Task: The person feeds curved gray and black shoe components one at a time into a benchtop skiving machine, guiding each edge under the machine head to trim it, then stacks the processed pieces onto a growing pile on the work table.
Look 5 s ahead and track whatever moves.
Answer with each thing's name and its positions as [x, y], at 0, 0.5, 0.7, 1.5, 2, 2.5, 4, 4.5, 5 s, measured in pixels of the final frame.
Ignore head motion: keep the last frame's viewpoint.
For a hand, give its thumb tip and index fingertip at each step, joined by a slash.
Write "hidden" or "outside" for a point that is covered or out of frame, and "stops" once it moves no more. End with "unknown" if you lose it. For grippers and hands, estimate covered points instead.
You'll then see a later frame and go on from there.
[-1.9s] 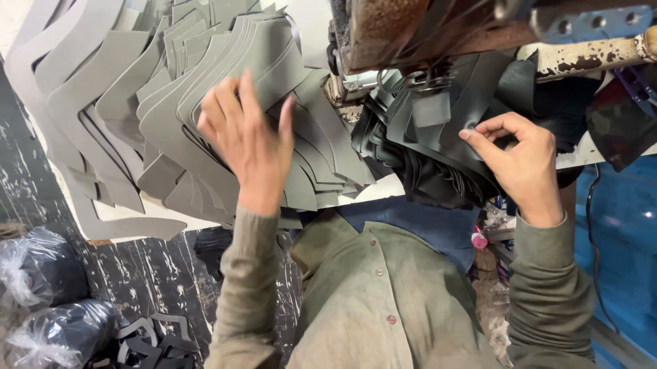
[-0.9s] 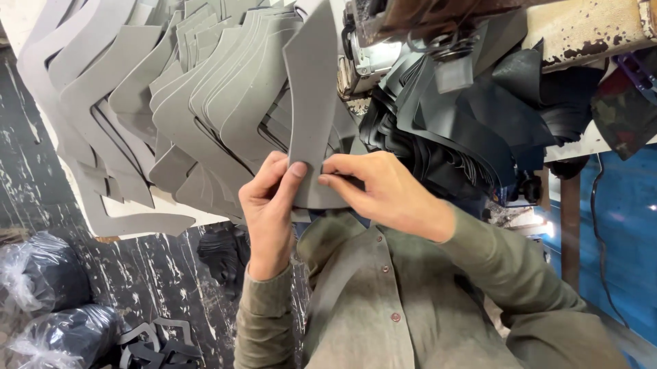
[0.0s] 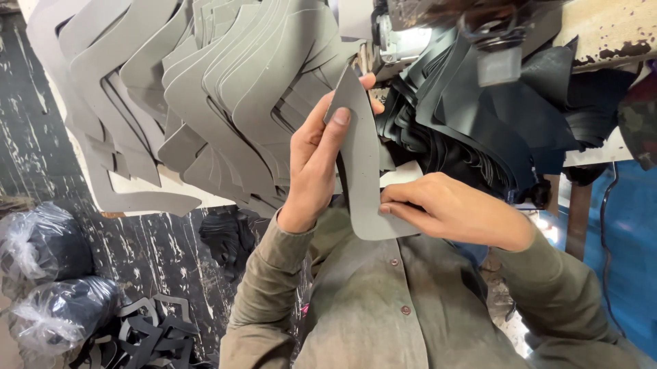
gray curved shoe piece: [365, 200] [348, 184] [346, 183] [360, 159] [373, 110] [376, 121] [379, 72] [374, 71] [368, 67]
black curved shoe piece: [342, 179] [343, 145] [343, 131] [344, 70] [348, 32] [355, 103] [357, 44] hidden hidden
left hand: [342, 110]/[365, 84] [378, 85]/[381, 62] [377, 81]/[380, 52] [380, 66]/[370, 38] [387, 116]/[374, 75] [388, 142]/[372, 104] [370, 47]/[365, 23] [370, 88]/[368, 42] [369, 83]/[369, 40]
right hand: [383, 212]/[381, 207] [361, 185]/[363, 184] [360, 186]/[361, 184] [382, 163]/[379, 157] [407, 123]/[401, 116] [421, 126]/[414, 118] [394, 114]/[384, 111] [395, 110]/[380, 110] [394, 89]/[384, 91]

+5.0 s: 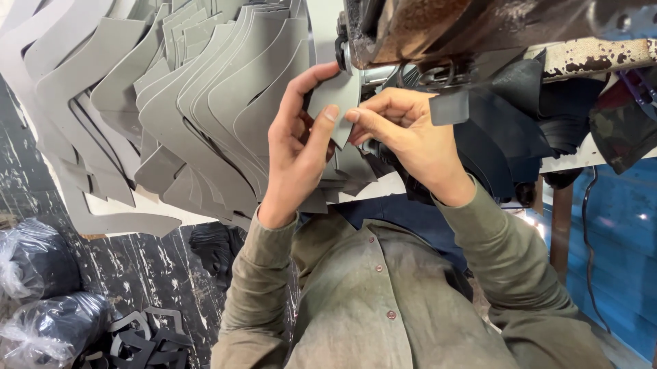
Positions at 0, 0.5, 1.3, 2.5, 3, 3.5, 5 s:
gray curved shoe piece: [337, 90] [321, 41] [319, 31] hidden hidden hidden hidden
gray curved shoe piece: [253, 125] [253, 125] [256, 103] [339, 226] [323, 208] [322, 197] [367, 96]
black curved shoe piece: hidden hidden [440, 123] [329, 245] [318, 171] [306, 98] [316, 94]
left hand: [335, 109]/[332, 68] [337, 54]/[329, 34] [249, 128]/[230, 110] [308, 134]/[334, 109] [336, 119]/[335, 94] [340, 88]/[331, 64] [340, 87]/[331, 58]
right hand: [361, 114]/[352, 115] [367, 92]/[356, 92] [458, 119]/[462, 113] [370, 227]/[367, 225] [340, 201]/[340, 202] [341, 194]/[339, 194] [401, 96]/[411, 87]

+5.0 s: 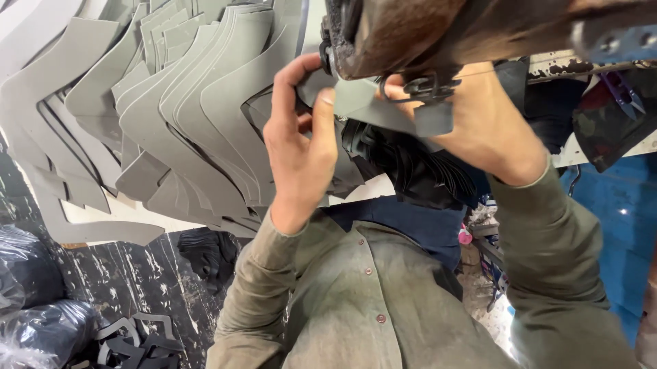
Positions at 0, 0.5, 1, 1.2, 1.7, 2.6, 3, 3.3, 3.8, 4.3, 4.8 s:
gray curved shoe piece: [354, 99] [339, 114] [327, 103] [324, 102] [304, 59] [307, 39] hidden hidden hidden hidden hidden
black curved shoe piece: [302, 97] [299, 111] [297, 123] hidden hidden hidden hidden hidden hidden hidden hidden
gray curved shoe piece: [222, 103] [222, 103] [222, 103] [222, 103] [222, 103] [219, 81] [243, 181] [305, 217] [336, 231] [313, 214] [308, 207]
black curved shoe piece: hidden hidden hidden hidden hidden [435, 117] [318, 163] [277, 225] [315, 253] [300, 140] [296, 118]
left hand: [327, 90]/[316, 61] [330, 95]/[315, 60] [325, 113]/[314, 75] [323, 123]/[315, 83] [314, 68]/[307, 47] [220, 121]/[194, 105] [211, 208]/[219, 201] [263, 184]/[282, 167] [300, 147]/[320, 115] [325, 133]/[322, 107] [323, 107]/[318, 78]
right hand: [388, 99]/[398, 89] [358, 133]/[349, 133] [353, 132]/[340, 133] [347, 132]/[338, 134] [346, 97]/[338, 97] [459, 117]/[459, 111] [324, 190]/[321, 186] [319, 226]/[321, 219] [354, 237]/[353, 236] [326, 213]/[327, 214] [323, 207]/[325, 208]

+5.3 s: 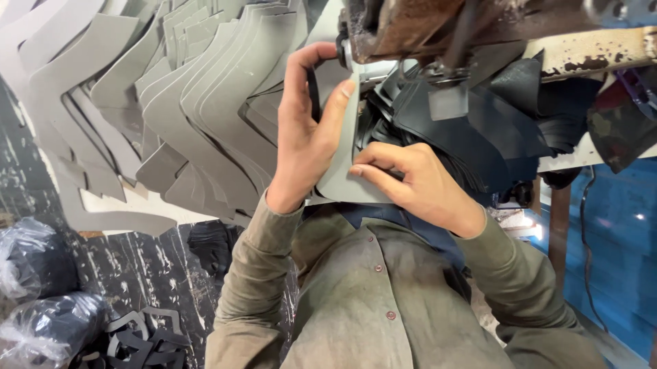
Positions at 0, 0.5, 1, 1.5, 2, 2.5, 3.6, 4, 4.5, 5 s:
gray curved shoe piece: [337, 176] [345, 163] [344, 94] [357, 106] [360, 95] [348, 102] [312, 34] [310, 20] stops
light gray narrow V-shaped piece: [80, 219] [80, 219] [80, 219] [80, 219] [80, 219] [80, 219] [80, 219] [80, 219] [88, 220] [102, 235]
left hand: [348, 88]/[333, 58] [349, 97]/[335, 59] [350, 99]/[330, 60] [352, 116]/[331, 85] [330, 59]/[322, 31] [340, 77]/[332, 45] [328, 38]/[324, 31] [202, 100]/[174, 72] [84, 211]/[60, 223] [106, 249]/[81, 242]
right hand: [360, 173]/[358, 170] [360, 171]/[366, 168] [371, 139]/[368, 135] [395, 96]/[403, 85] [385, 107]/[390, 101] [367, 122]/[361, 123] [368, 91]/[359, 89] [427, 116]/[458, 101] [481, 109]/[478, 103] unknown

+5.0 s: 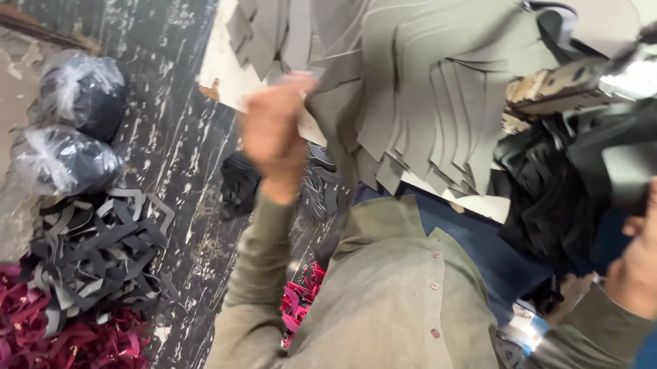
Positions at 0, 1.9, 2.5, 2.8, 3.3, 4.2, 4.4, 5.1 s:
light gray narrow V-shaped piece: [298, 82] [237, 232] [277, 167] hidden hidden hidden hidden hidden
gray curved shoe piece: hidden hidden hidden [403, 82] [407, 55] [420, 224] [427, 232] [423, 210]
black curved shoe piece: hidden [597, 192] [575, 193] [579, 197] [571, 214] [437, 256] [445, 253] [492, 169]
left hand: [294, 95]/[296, 74] [234, 231]/[235, 230] [271, 163]/[270, 160] [250, 136]/[241, 128] [429, 92]/[422, 75] [471, 172]/[490, 166] [503, 168]/[526, 166] [568, 136]/[583, 122]

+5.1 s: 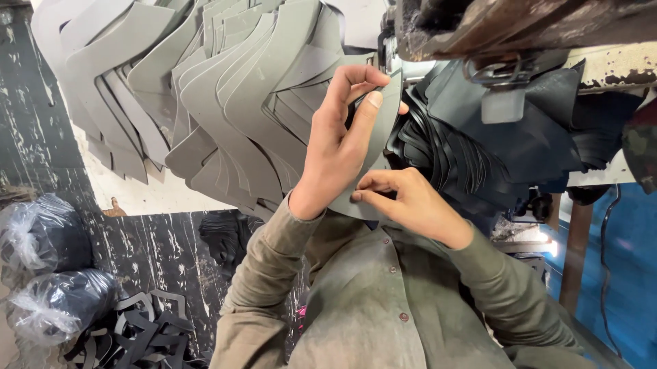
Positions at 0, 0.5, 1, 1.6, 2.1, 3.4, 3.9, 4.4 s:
gray curved shoe piece: [349, 200] [342, 188] [356, 181] [375, 123] [397, 86] [371, 76] [338, 18] [345, 1]
black curved shoe piece: [343, 157] [343, 87] [350, 95] [354, 62] [357, 86] [348, 79] hidden hidden
left hand: [375, 98]/[380, 77] [368, 68]/[369, 64] [381, 88]/[378, 57] [387, 129]/[373, 95] [380, 80]/[372, 49] [377, 86]/[372, 52] [364, 26]/[359, 11] [280, 97]/[243, 68]
right hand: [361, 198]/[359, 196] [363, 187]/[359, 185] [384, 181]/[377, 175] [413, 127]/[407, 118] [443, 81]/[451, 70] [402, 92]/[394, 92] [421, 84]/[415, 85] outside

